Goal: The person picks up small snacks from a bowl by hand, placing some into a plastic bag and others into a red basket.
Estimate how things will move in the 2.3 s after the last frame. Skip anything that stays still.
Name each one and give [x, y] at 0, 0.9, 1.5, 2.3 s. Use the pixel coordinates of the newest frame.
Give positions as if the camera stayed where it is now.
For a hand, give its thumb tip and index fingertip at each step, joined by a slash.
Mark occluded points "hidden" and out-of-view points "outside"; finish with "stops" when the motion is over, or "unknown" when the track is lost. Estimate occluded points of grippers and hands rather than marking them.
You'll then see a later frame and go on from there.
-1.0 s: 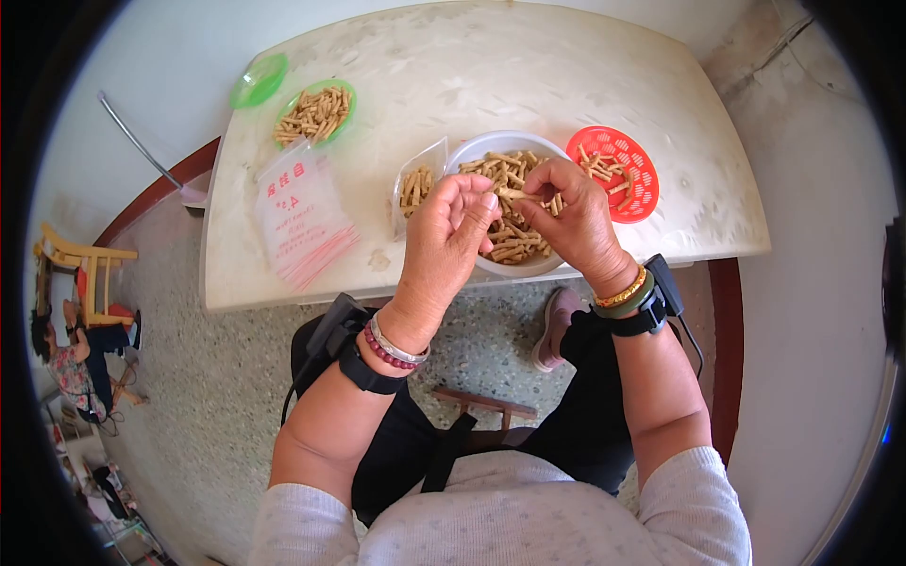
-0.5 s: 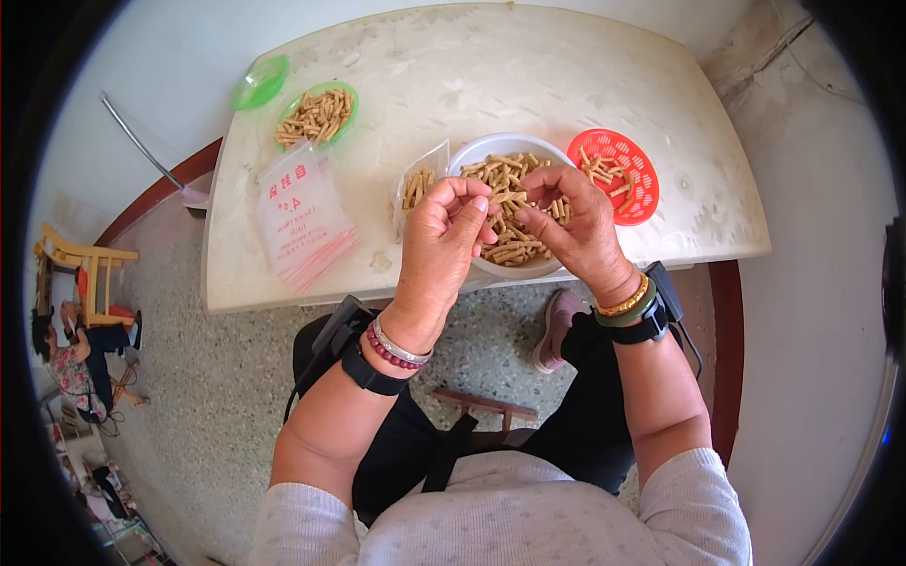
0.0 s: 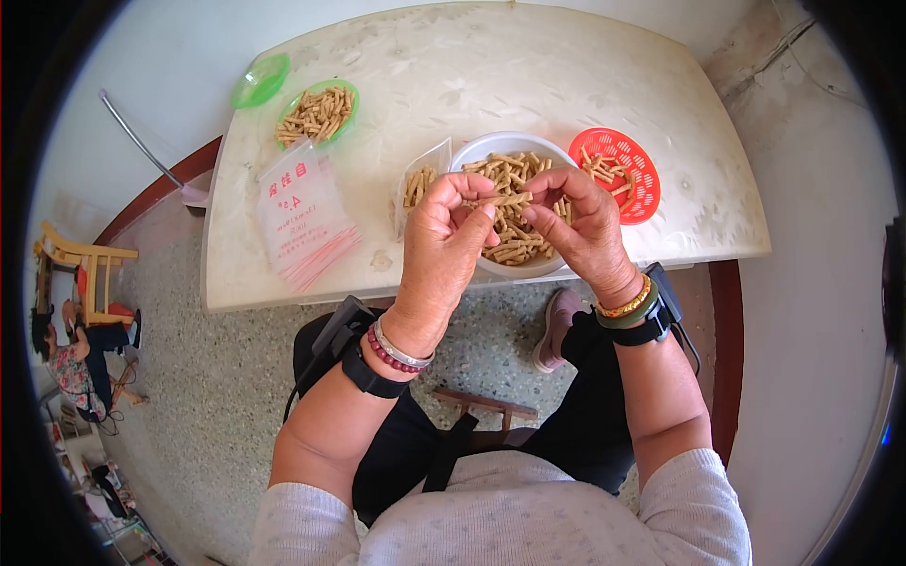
left hand: [494, 204]/[494, 188] [524, 303]/[527, 291] [526, 319]/[528, 310] [490, 201]/[498, 207]
right hand: [525, 214]/[531, 191] [471, 154]/[473, 133] [498, 209]/[498, 207] [517, 209]/[522, 193]

